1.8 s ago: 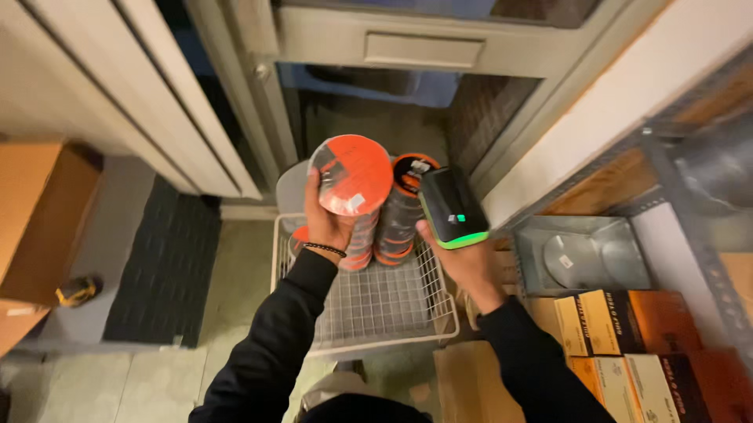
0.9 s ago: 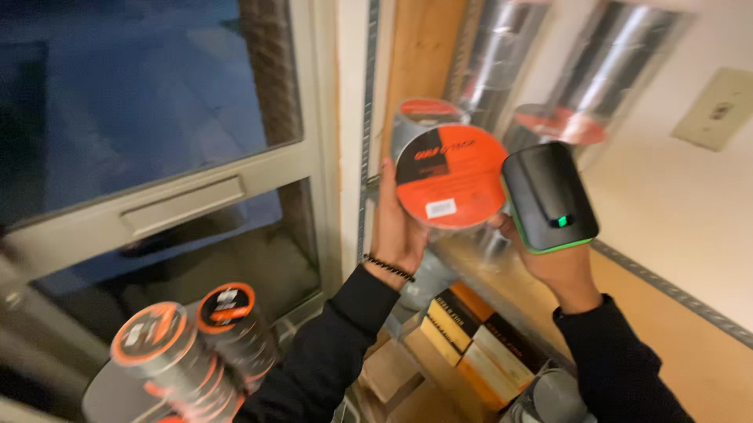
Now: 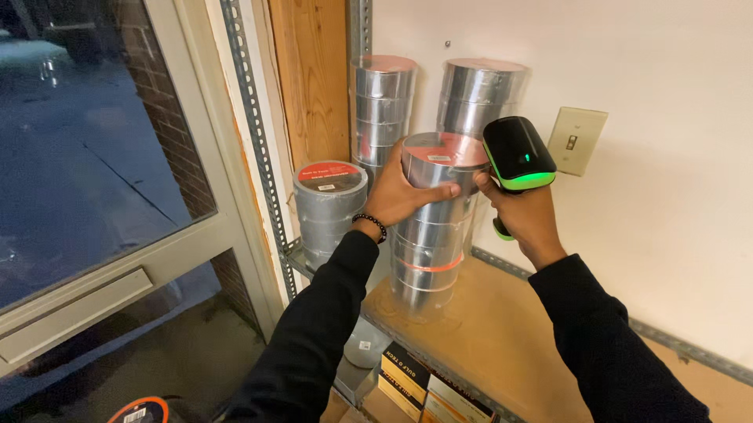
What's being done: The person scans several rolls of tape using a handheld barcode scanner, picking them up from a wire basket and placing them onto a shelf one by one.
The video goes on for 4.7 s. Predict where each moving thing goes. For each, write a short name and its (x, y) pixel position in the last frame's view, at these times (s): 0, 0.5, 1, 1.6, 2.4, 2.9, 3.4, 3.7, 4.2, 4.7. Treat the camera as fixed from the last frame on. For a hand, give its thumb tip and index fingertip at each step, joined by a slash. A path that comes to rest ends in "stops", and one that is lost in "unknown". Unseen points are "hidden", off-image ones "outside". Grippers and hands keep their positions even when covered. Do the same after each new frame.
black and green barcode scanner: (518, 154) (511, 159) (511, 160) (366, 277) outside outside outside outside outside outside
foil tape roll with orange label: (445, 162) (436, 161) (434, 162) (430, 171) stops
left hand: (459, 194)/(424, 139) (446, 204)/(415, 142) (443, 200)/(412, 139) (275, 282)/(283, 279) outside outside outside outside outside outside
right hand: (479, 173)/(483, 171) (461, 195)/(477, 157) (459, 195)/(484, 156) (348, 291)/(350, 273) outside outside outside outside outside outside

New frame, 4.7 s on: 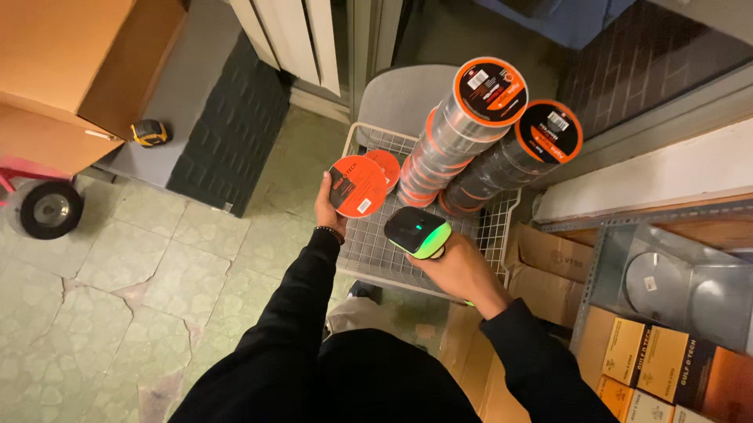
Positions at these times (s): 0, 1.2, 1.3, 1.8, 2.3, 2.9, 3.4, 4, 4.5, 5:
black and green barcode scanner: (416, 233) (488, 223) (539, 225) outside hidden hidden hidden hidden hidden outside
foil tape roll with orange label: (356, 186) (398, 169) (428, 169) outside hidden hidden hidden hidden hidden hidden
left hand: (328, 168)/(341, 173) (363, 145)/(382, 146) (393, 138)/(412, 139) outside unknown
right hand: (400, 257)/(414, 246) (458, 245)/(467, 218) (497, 242)/(508, 219) outside unknown

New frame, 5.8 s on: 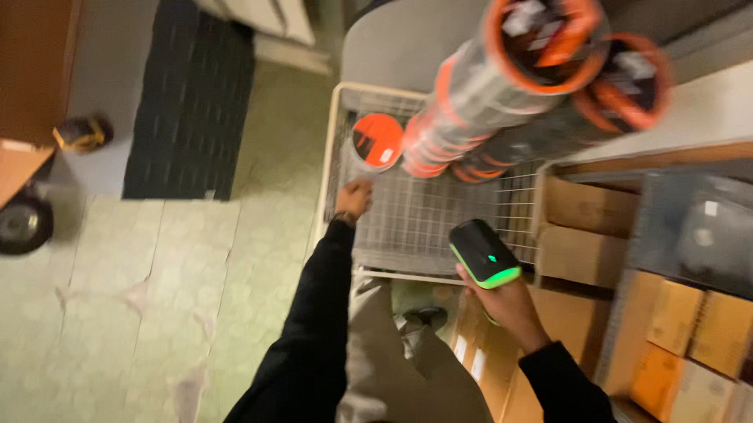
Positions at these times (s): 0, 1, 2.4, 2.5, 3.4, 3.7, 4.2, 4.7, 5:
black and green barcode scanner: (485, 253) (447, 243) (417, 236) (413, 236) (441, 224) (509, 213) outside hidden hidden
foil tape roll with orange label: (376, 141) (368, 133) (342, 176) (342, 173) (347, 182) (425, 192) outside hidden hidden
left hand: (371, 183)/(373, 187) (369, 138)/(349, 147) (305, 153)/(319, 158) (305, 150)/(320, 157) (305, 139)/(330, 149) (373, 139)/(386, 149) outside unknown
right hand: (460, 271)/(467, 275) (423, 256)/(430, 266) (394, 265)/(416, 243) (394, 274)/(416, 252) (426, 261)/(437, 252) (466, 251)/(513, 200) outside unknown

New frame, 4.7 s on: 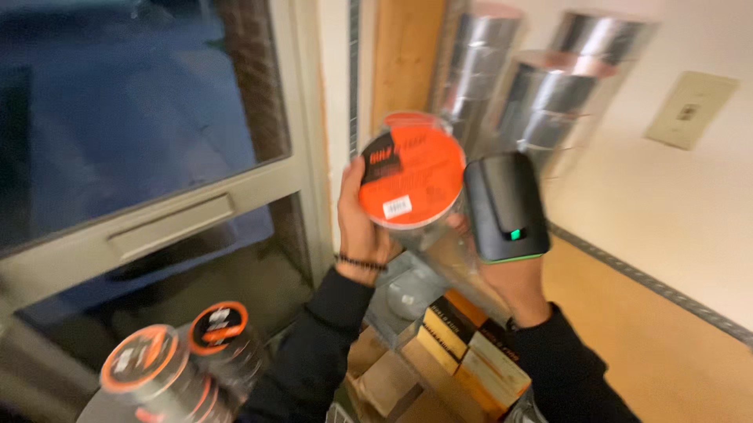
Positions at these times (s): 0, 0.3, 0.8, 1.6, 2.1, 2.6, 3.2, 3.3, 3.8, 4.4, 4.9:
black and green barcode scanner: (506, 207) (678, 177) (738, 185) (668, 196) (645, 197) (633, 210) (431, 261) (389, 295) outside outside outside
foil tape roll with orange label: (412, 179) (506, 22) (556, 22) (573, 35) (588, 45) (584, 42) hidden hidden hidden hidden hidden
left hand: (365, 153)/(373, 151) outside outside (593, 73)/outside (596, 75)/(561, 12) (591, 74)/(558, 7) (326, 269)/(327, 280) (277, 328)/(288, 326) outside outside outside
right hand: (453, 220)/(477, 188) (598, 178)/(606, 179) (658, 182)/(658, 197) (607, 195)/(606, 206) (587, 197)/(588, 205) (576, 208)/(580, 215) (402, 279)/(416, 298) (368, 318)/(383, 334) outside outside outside

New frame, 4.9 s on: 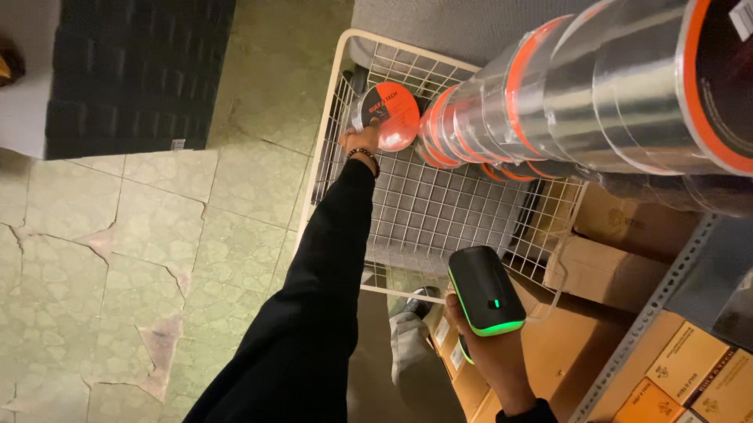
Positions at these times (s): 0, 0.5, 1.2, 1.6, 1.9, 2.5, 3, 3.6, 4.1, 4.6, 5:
black and green barcode scanner: (486, 290) (487, 301) (505, 369) (545, 396) (514, 375) (508, 389) (540, 399) outside hidden hidden hidden
foil tape roll with orange label: (387, 116) (391, 114) (371, 168) (366, 155) (374, 158) (368, 157) (376, 182) (681, 347) hidden hidden hidden
left hand: (377, 117)/(358, 133) (404, 119)/(373, 121) (358, 157)/(346, 139) (283, 168)/(334, 130) (285, 171)/(352, 130) (281, 170)/(346, 136) (274, 182)/(361, 145) (656, 384)/(717, 295) unknown
right hand: (450, 301)/(463, 300) (452, 314)/(462, 340) (461, 394)/(477, 355) outside/(530, 410) outside/(509, 349) outside/(503, 369) outside/(526, 388) outside unknown

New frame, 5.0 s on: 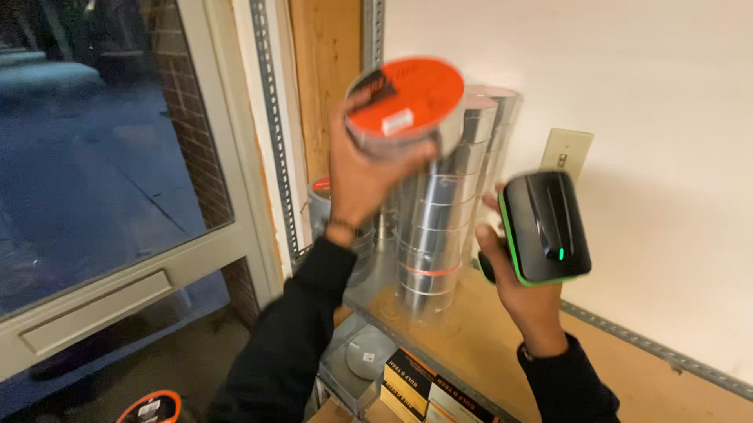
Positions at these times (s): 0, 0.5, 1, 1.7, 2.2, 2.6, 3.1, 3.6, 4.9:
black and green barcode scanner: (544, 227) (558, 275) (529, 279) (484, 309) (338, 378) outside outside outside outside
foil tape roll with orange label: (406, 106) (463, 81) (464, 85) (456, 85) hidden hidden hidden hidden hidden
left hand: (438, 161)/(369, 97) (486, 89)/(437, 62) (490, 106)/(434, 56) (405, 184)/(393, 160) (224, 398)/(235, 422) outside outside outside outside
right hand: (475, 232)/(490, 198) (513, 273)/(512, 258) (487, 281)/(485, 267) (450, 323)/(445, 312) (314, 406)/(316, 403) outside outside outside outside

